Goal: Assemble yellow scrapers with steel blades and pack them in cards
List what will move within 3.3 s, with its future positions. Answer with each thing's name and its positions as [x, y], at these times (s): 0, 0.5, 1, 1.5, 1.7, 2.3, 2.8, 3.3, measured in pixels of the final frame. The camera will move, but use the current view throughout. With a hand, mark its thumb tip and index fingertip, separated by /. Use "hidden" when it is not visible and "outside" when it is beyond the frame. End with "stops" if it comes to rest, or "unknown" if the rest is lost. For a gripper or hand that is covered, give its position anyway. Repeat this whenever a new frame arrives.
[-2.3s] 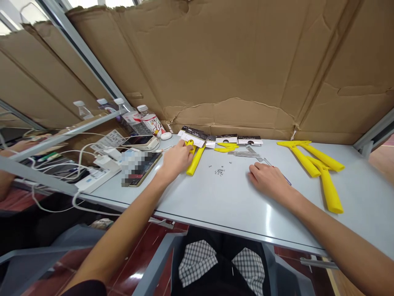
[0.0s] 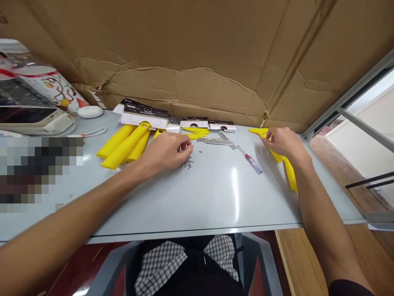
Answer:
yellow scraper body: [272, 146] [272, 146] [259, 141] [227, 176] [225, 175] [225, 181] stops
left hand: [190, 146]/[188, 151] [191, 146]/[189, 150] [191, 144]/[192, 144] [193, 147]/[193, 147] [193, 148]/[194, 149] [194, 150]/[193, 152] [188, 148]/[192, 149] [196, 153]/[197, 150]
right hand: [263, 140]/[268, 141] [267, 140]/[272, 138] [260, 146]/[258, 138] [226, 183]/[226, 173] [220, 177]/[224, 171] [218, 173]/[218, 168] [225, 160]/[223, 160] [239, 152]/[241, 148]

